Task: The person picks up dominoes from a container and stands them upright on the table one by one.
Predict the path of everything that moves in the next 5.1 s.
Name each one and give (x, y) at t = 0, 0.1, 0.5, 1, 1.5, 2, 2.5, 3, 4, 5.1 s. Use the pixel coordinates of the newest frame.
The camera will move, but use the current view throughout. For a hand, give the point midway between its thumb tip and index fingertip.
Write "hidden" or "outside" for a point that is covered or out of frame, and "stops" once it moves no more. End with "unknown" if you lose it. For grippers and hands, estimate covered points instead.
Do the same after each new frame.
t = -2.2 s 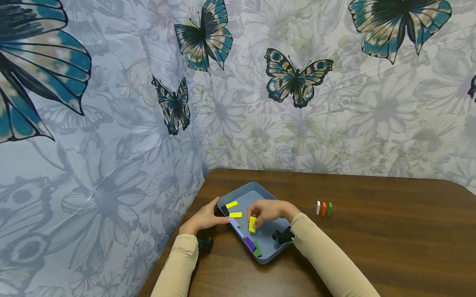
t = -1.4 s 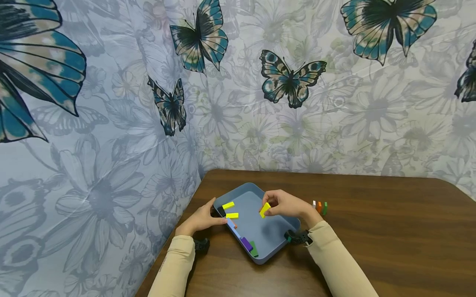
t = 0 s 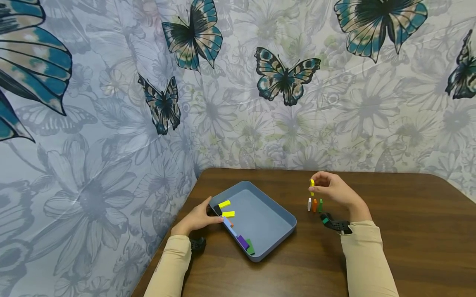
yellow domino: (312, 187) (316, 187) (325, 190) (327, 197) (327, 203) stops
right hand: (311, 187) (315, 187) (324, 190) (326, 197) (326, 203) (326, 209) (326, 210) (327, 211) (327, 209) (335, 189)

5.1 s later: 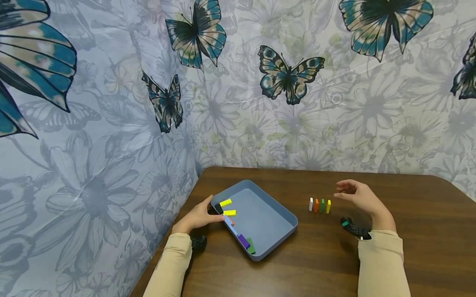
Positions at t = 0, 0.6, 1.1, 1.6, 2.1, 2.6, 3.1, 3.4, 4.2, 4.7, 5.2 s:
right hand: (336, 191) (316, 179) (281, 180) (246, 190) (234, 201) (236, 211) (235, 215) (234, 216) (236, 217) (236, 214) (239, 209)

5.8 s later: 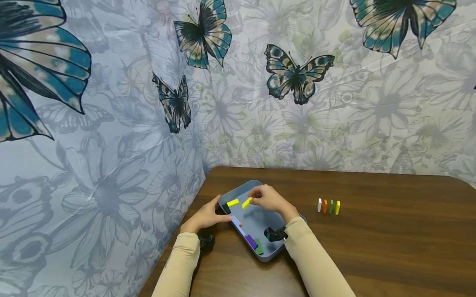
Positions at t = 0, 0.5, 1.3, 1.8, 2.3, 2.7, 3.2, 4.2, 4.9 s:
yellow domino: (247, 202) (256, 202) (276, 193) (288, 189) (315, 186) (332, 189) (344, 197) (345, 212) (346, 212)
right hand: (248, 202) (254, 198) (272, 187) (287, 183) (314, 180) (332, 184) (344, 191) (346, 207) (348, 208)

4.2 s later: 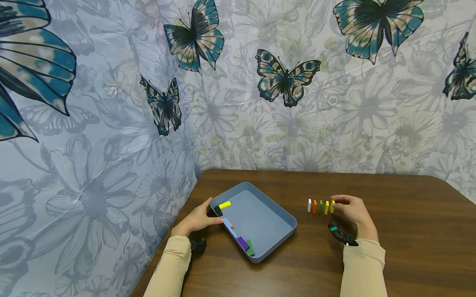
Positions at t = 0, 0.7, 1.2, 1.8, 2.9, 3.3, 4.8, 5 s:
right hand: (334, 203) (335, 204) (336, 197) (299, 182) (231, 229) stops

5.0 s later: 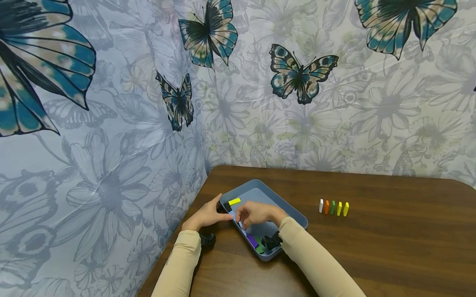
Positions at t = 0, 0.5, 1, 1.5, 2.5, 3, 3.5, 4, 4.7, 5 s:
light blue domino: (242, 225) (246, 212) (267, 205) (313, 193) (356, 193) (356, 202) (353, 209) stops
right hand: (240, 228) (244, 212) (266, 203) (313, 192) (357, 191) (356, 201) (354, 208) (353, 209) (359, 197) (349, 183)

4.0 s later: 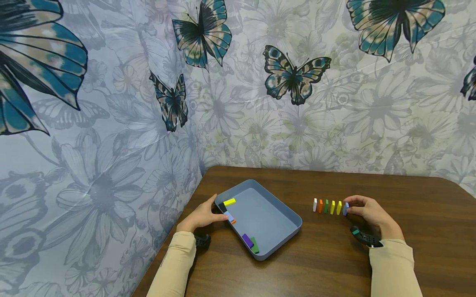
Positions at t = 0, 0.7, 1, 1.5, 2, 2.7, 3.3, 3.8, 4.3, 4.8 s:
purple domino: (248, 241) (248, 241) (248, 241) (248, 241) (248, 241) (248, 241) (248, 240) (248, 241) (249, 237) (251, 224)
right hand: (346, 209) (351, 197) (342, 183) (278, 202) (244, 222) (246, 238) (248, 243) (245, 241) (247, 236) (250, 224)

